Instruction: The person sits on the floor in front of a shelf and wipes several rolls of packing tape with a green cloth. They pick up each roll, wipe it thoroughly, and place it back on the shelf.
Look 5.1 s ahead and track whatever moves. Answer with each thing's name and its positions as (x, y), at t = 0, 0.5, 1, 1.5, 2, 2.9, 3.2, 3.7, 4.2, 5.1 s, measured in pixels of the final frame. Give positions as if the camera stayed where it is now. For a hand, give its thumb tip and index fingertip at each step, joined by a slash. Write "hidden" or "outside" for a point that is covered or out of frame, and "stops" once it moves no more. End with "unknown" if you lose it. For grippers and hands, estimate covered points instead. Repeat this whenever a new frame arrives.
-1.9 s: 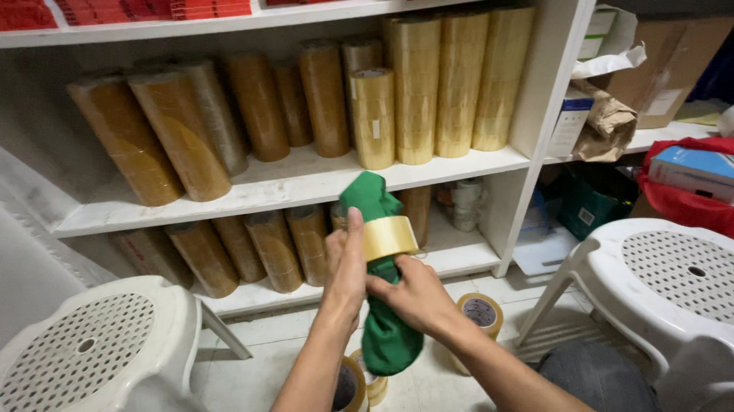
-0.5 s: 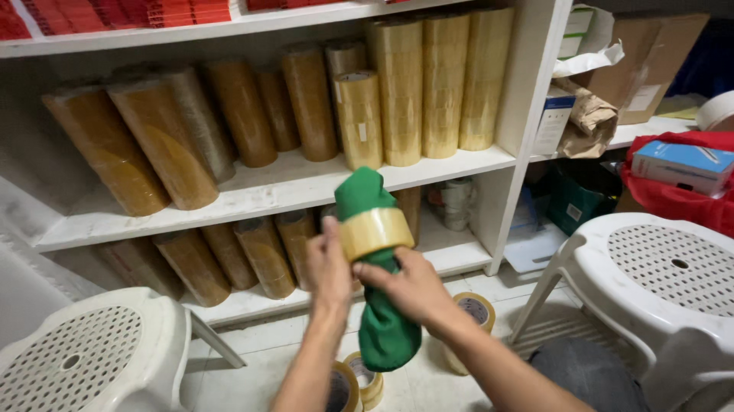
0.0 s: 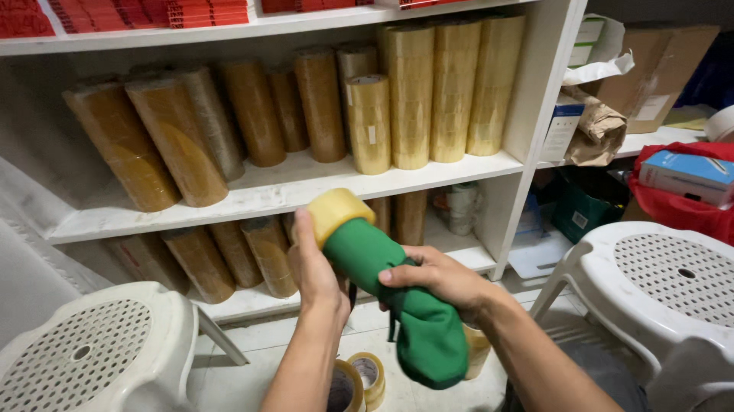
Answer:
green cloth: (401, 298) (399, 258) (424, 263) (411, 245) (375, 212) (429, 226) (380, 220) (392, 225) (460, 281) (489, 264)
clear yellowish tape roll: (338, 214) (334, 225) (386, 225) (364, 195) (346, 118) (366, 60) (368, 60) (363, 70) stops
clear yellowish tape roll: (477, 336) (477, 336) (477, 336) (477, 336) hidden hidden hidden hidden (452, 285) (454, 264)
left hand: (306, 189)/(321, 217) (286, 216)/(322, 212) (385, 218)/(379, 228) (384, 218)/(361, 220) (367, 147)/(339, 148) (385, 60)/(357, 61) (384, 71)/(365, 100) (401, 144)/(370, 118) (455, 329)/(455, 313) (455, 283)/(441, 279)
right hand: (377, 286)/(369, 280) (371, 265)/(386, 249) (401, 242)/(417, 248) (417, 261)/(418, 233) (391, 234)/(390, 209) (383, 235)/(389, 214) (380, 236)/(387, 210) (400, 245)/(397, 214) (467, 312)/(485, 302) (485, 286)/(501, 250)

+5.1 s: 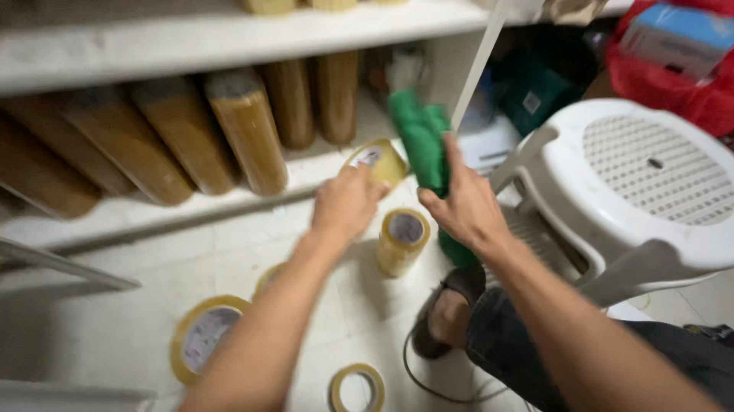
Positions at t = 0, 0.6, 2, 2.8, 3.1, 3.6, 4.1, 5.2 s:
green cloth: (429, 160) (225, 91) (212, 57) (241, 45) (189, 30) (215, 67) (221, 71) (194, 80)
clear yellowish tape roll: (377, 165) (100, 165) (70, 125) (16, 93) outside (53, 126) (46, 117) (28, 138)
left hand: (384, 185)/(367, 180) (204, 190)/(172, 172) (193, 171)/(154, 148) (176, 173)/(137, 117) (153, 181)/(115, 125) (186, 187)/(153, 144) (183, 180)/(145, 140) (195, 185)/(158, 151)
right hand: (422, 191)/(447, 140) (301, 191)/(238, 81) (270, 166)/(206, 39) (258, 145)/(239, 14) (249, 133)/(191, 4) (266, 159)/(223, 56) (267, 164)/(224, 57) (254, 171)/(206, 66)

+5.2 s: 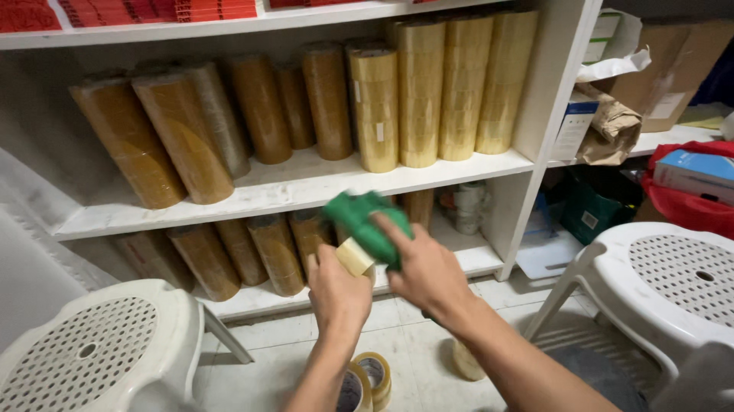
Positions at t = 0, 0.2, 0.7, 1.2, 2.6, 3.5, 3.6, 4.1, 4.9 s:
green cloth: (369, 224) (375, 222) (352, 237) (350, 244) (353, 235) (359, 236) (350, 248) (364, 233) (351, 253)
clear yellowish tape roll: (356, 255) (355, 252) (357, 269) (355, 276) (363, 271) (357, 262) (355, 276) (361, 263) (367, 258)
left hand: (359, 279)/(341, 259) (359, 277)/(338, 259) (342, 279)/(323, 251) (347, 276)/(331, 250) (365, 254)/(361, 236) (359, 273)/(352, 260) (362, 264)/(347, 245) (360, 269)/(357, 261) (364, 277)/(354, 260)
right hand: (394, 272)/(375, 218) (395, 270)/(376, 215) (389, 280)/(353, 228) (382, 281)/(346, 235) (396, 263)/(353, 227) (399, 276)/(364, 234) (391, 283)/(353, 241) (397, 274)/(370, 225) (387, 289)/(355, 244)

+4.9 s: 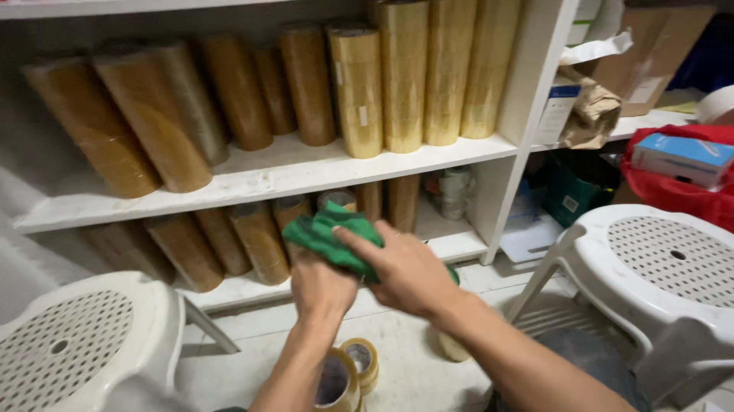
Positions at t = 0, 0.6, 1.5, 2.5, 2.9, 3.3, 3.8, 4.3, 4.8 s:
green cloth: (335, 238) (366, 204) (370, 204) (368, 207) (376, 208) (381, 211) (377, 207) stops
clear yellowish tape roll: (352, 243) (357, 239) (354, 232) (355, 235) (369, 241) (371, 241) (366, 238) stops
left hand: (349, 262)/(339, 245) (358, 261)/(343, 245) (350, 254)/(338, 238) (349, 251)/(341, 237) (362, 262)/(353, 242) (363, 264)/(355, 244) (364, 259)/(352, 241) stops
right hand: (371, 274)/(338, 229) (388, 250)/(370, 201) (390, 251)/(371, 204) (389, 254)/(370, 202) (397, 253)/(379, 205) (396, 255)/(382, 209) (397, 251)/(379, 199) stops

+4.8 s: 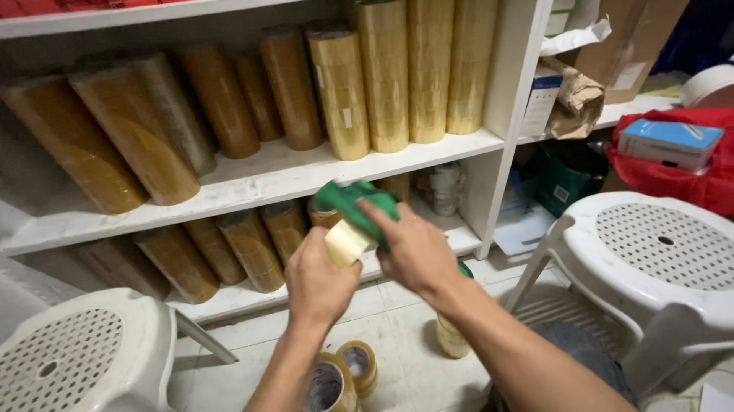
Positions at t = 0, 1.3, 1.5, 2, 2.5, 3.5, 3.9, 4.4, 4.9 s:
green cloth: (359, 208) (419, 278) (411, 308) (325, 235) (318, 241) (335, 229) (316, 238) (325, 233) (328, 229)
clear yellowish tape roll: (347, 241) (357, 237) (347, 226) hidden hidden hidden hidden hidden hidden
left hand: (352, 265)/(335, 242) (362, 266)/(348, 242) (371, 242)/(345, 224) (335, 258)/(320, 246) (332, 259)/(326, 245) (334, 254)/(329, 244) (328, 251)/(321, 243) (320, 258)/(323, 264) (332, 260)/(326, 256)
right hand: (386, 253)/(361, 203) (370, 257)/(376, 217) (361, 247)/(362, 241) (358, 276)/(324, 225) (351, 275)/(317, 229) (367, 266)/(338, 215) (347, 270)/(317, 226) (357, 269)/(326, 223) (361, 270)/(331, 217)

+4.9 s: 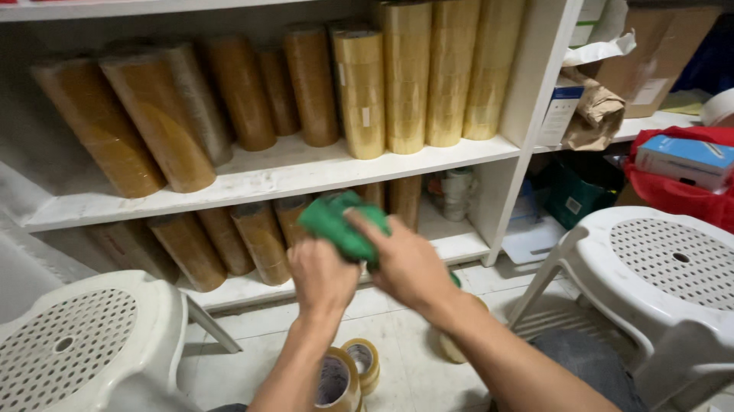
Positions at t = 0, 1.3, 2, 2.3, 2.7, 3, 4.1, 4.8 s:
green cloth: (344, 224) (335, 238) (382, 205) (348, 231) (429, 288) (441, 292) (371, 214) (417, 259)
clear yellowish tape roll: hidden hidden (365, 233) (366, 233) (369, 233) (377, 237) (364, 243) (351, 228)
left hand: (346, 256)/(339, 252) (342, 259)/(326, 239) (361, 255)/(350, 235) (351, 264)/(351, 258) (384, 260)/(361, 232) (392, 264)/(360, 242) (362, 258)/(351, 239) (345, 252)/(334, 232)
right hand: (375, 267)/(348, 213) (371, 267)/(332, 229) (400, 247)/(385, 200) (382, 267)/(350, 218) (378, 259)/(386, 221) (405, 251)/(408, 231) (391, 262)/(375, 209) (384, 253)/(388, 196)

